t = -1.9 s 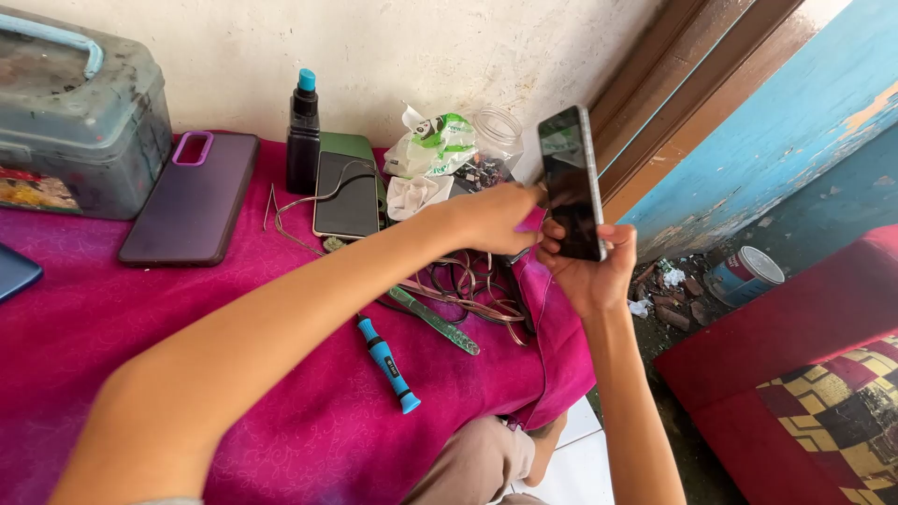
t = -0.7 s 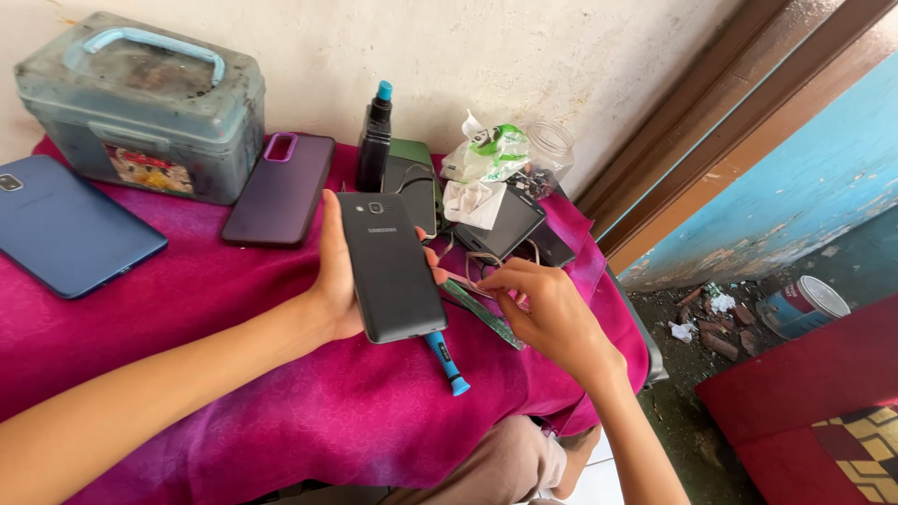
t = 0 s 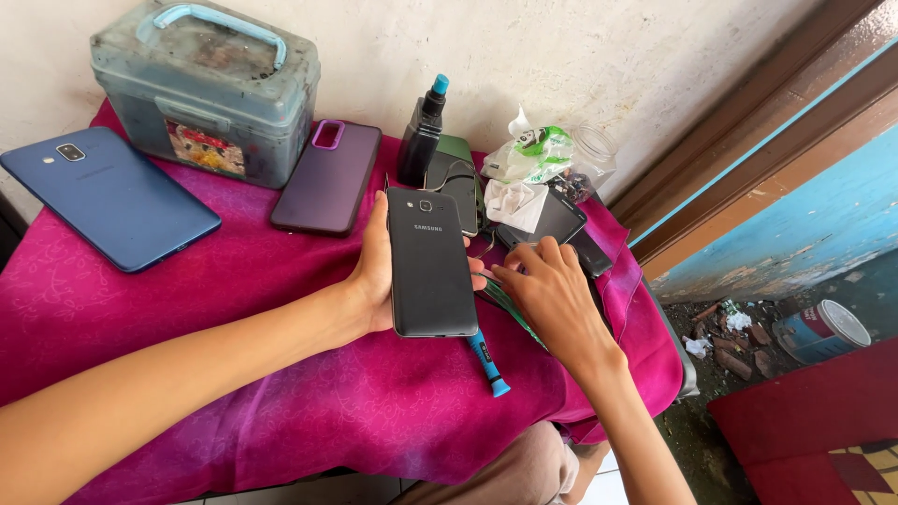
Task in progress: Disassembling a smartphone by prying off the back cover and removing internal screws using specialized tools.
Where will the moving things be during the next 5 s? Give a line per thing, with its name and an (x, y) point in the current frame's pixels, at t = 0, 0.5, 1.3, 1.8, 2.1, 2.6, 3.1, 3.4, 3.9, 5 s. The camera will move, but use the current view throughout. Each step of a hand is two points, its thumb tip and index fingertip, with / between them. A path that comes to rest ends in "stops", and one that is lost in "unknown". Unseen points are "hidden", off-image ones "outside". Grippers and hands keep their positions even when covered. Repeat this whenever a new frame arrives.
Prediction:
pink tweezers: (487, 274) (496, 261) (543, 371) (541, 377) (528, 387) (502, 412) (526, 397) (507, 409) (536, 390) (531, 389)
left hand: (383, 192)/(476, 240) (386, 197)/(476, 248) (386, 187)/(467, 253) stops
right hand: (509, 281)/(502, 280) (513, 276)/(522, 269) (509, 365)/(506, 356) (510, 362)/(504, 359) (501, 369)/(491, 366) (481, 366)/(475, 362) (497, 360)/(487, 363) (484, 361)/(480, 359) (489, 362)/(502, 360) (474, 366)/(497, 357)

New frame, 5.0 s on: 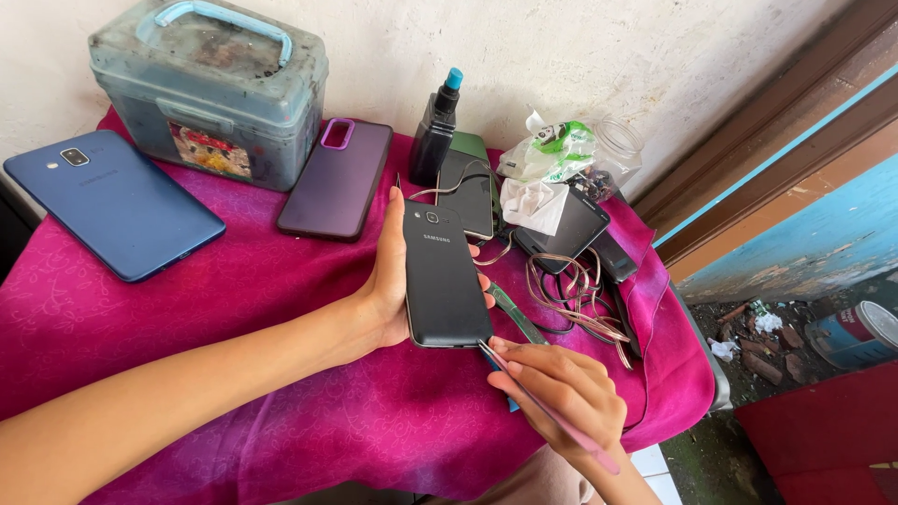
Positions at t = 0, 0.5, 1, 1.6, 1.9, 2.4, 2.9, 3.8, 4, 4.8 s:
black Samsung smartphone: (445, 275) (444, 272) (443, 273) (459, 306) (456, 314) (454, 323) (438, 333) (435, 326) stops
pink tweezers: (549, 407) (521, 430) (545, 422) (595, 371) (592, 363) (594, 368) (587, 395) (583, 388) (583, 382) (560, 419)
left hand: (388, 187)/(478, 255) (409, 182)/(472, 258) (397, 181)/(469, 257) (442, 208)/(519, 296) (453, 217)/(518, 303) (460, 217)/(517, 331) (466, 227)/(499, 327) (455, 220)/(495, 286) (457, 216)/(507, 317) (463, 227)/(499, 293)
right hand: (486, 379)/(511, 371) (481, 370)/(504, 372) (488, 368)/(516, 367) (546, 356)/(562, 348) (546, 344)/(562, 336) (546, 356)/(560, 345) (519, 381)/(535, 363) (522, 379)/(529, 359) (526, 375)/(533, 354) (500, 377)/(520, 363)

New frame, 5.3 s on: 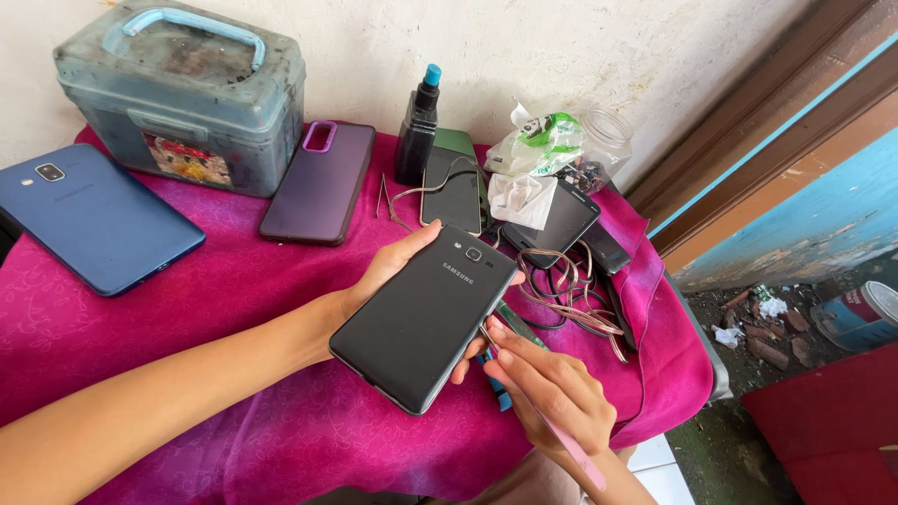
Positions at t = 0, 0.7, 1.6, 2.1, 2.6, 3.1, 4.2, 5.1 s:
black Samsung smartphone: (424, 317) (420, 315) (420, 321) (449, 333) stops
pink tweezers: (544, 411) (550, 400) (559, 405) (576, 404) (591, 410) (583, 409) (560, 402) (567, 378)
left hand: (443, 220)/(509, 281) (441, 224)/(495, 309) (452, 233)/(496, 320) (477, 264)/(478, 290) (473, 271)/(477, 261) (491, 282)/(489, 295) (485, 325)/(489, 283) (480, 291)/(478, 269)
right hand: (487, 365)/(503, 353) (497, 366)/(503, 350) (497, 380)/(506, 362) (513, 371)/(521, 353) (528, 383)/(528, 360) (511, 363)/(511, 343) (491, 355)/(496, 331) (502, 366)/(501, 345)

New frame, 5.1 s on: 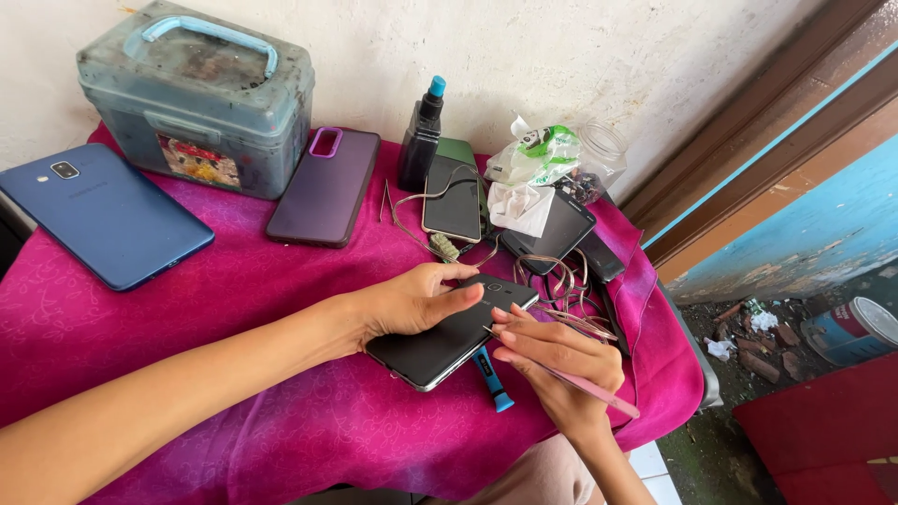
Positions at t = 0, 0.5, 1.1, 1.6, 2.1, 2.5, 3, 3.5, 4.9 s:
black Samsung smartphone: (450, 330) (451, 324) (451, 300) (442, 296) (437, 301) (433, 302) (430, 296) (430, 300) (422, 282)
pink tweezers: (564, 373) (561, 377) (558, 344) (546, 341) (544, 351) (534, 341) (535, 351) (533, 343) (516, 358)
left hand: (482, 289)/(479, 271) (484, 275)/(485, 273) (472, 251)/(479, 262) (425, 201)/(487, 255) (430, 202)/(504, 279) (429, 200)/(510, 266) (414, 196)/(495, 245) (415, 202)/(495, 248) (391, 187)/(478, 223)
right hand: (502, 361)/(501, 341) (496, 352)/(496, 335) (507, 321)/(521, 323) (506, 335)/(508, 319) (501, 338)/(503, 332) (501, 326)/(495, 318) (492, 332)/(493, 325) (500, 321)/(494, 317) (476, 344)/(474, 343)

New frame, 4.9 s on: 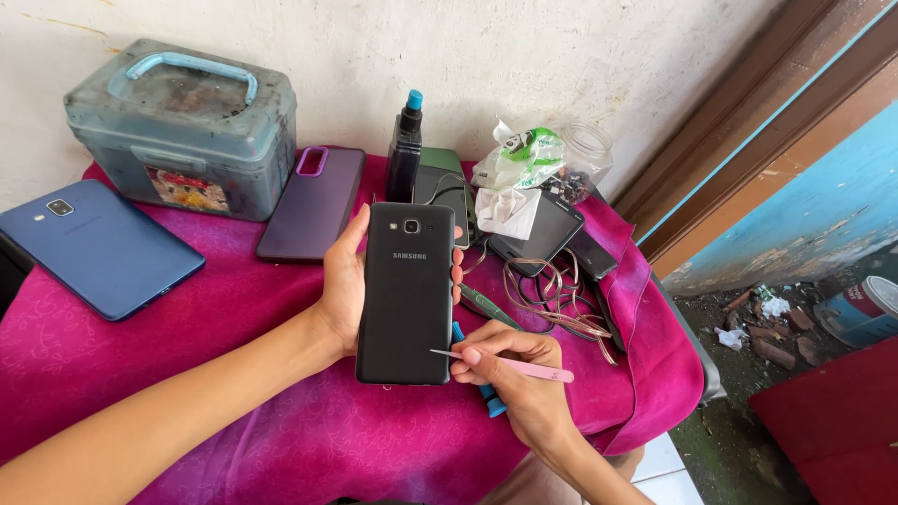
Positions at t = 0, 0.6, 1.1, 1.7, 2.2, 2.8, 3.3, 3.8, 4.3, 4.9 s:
black Samsung smartphone: (407, 293) (406, 293) (422, 285) (434, 283) (432, 285) stops
pink tweezers: (505, 363) (497, 398) (512, 401) (560, 376) (554, 379) (528, 385) (535, 385) (547, 390) (539, 388) (527, 387)
left hand: (370, 202)/(459, 232) (365, 204)/(451, 244) (395, 213)/(451, 267) (437, 317)/(460, 252) (432, 318)/(456, 251) (436, 328)/(449, 253) (431, 312)/(444, 249) (429, 315)/(451, 260) (440, 311)/(449, 268) (439, 312)/(449, 265)
right hand: (464, 352)/(462, 351) (466, 377)/(461, 362) (476, 369)/(482, 362) (530, 346)/(534, 333) (520, 362)/(530, 356) (551, 448)/(508, 371) (531, 392)/(515, 362) (521, 371)/(523, 369) (505, 369)/(515, 362) (499, 375)/(509, 371)

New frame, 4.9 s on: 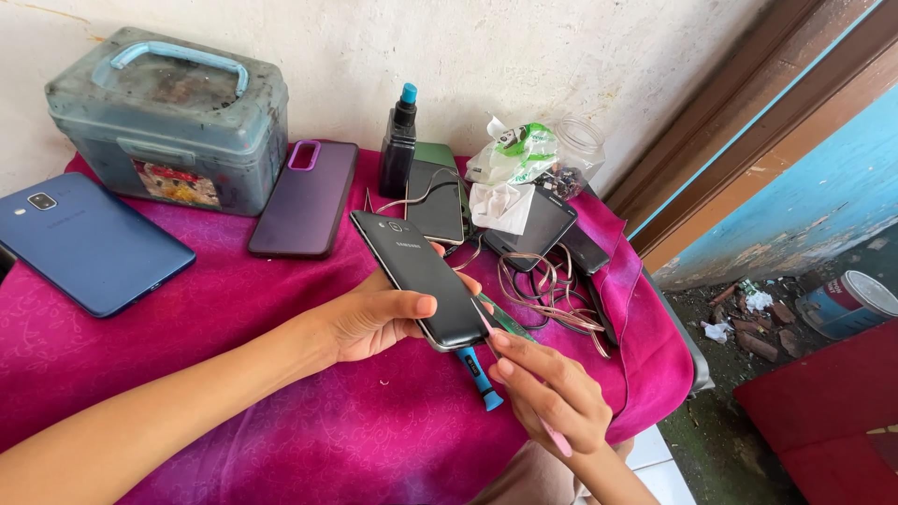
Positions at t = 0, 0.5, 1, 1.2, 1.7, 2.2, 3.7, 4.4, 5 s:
black Samsung smartphone: (420, 279) (424, 283) (417, 273) (415, 270) (411, 266) (397, 257) (401, 230) (439, 308) (432, 301)
pink tweezers: (522, 379) (502, 375) (517, 356) (518, 351) (485, 352) (462, 337) (334, 295) (438, 149) (609, 128)
left hand: (433, 306)/(443, 259) (454, 326)/(442, 268) (460, 340)/(468, 282) (460, 326)/(437, 254) (465, 334)/(426, 240) (462, 316)/(405, 238) (471, 344)/(475, 287) (476, 378)/(487, 311) (435, 256)/(484, 307)
right hand: (494, 368)/(504, 363) (473, 364)/(482, 359) (489, 351)/(492, 334) (488, 342)/(493, 327) (457, 348)/(466, 324) (440, 324)/(442, 307) (335, 258)/(349, 247) (402, 171)/(440, 200) (610, 120)/(574, 150)

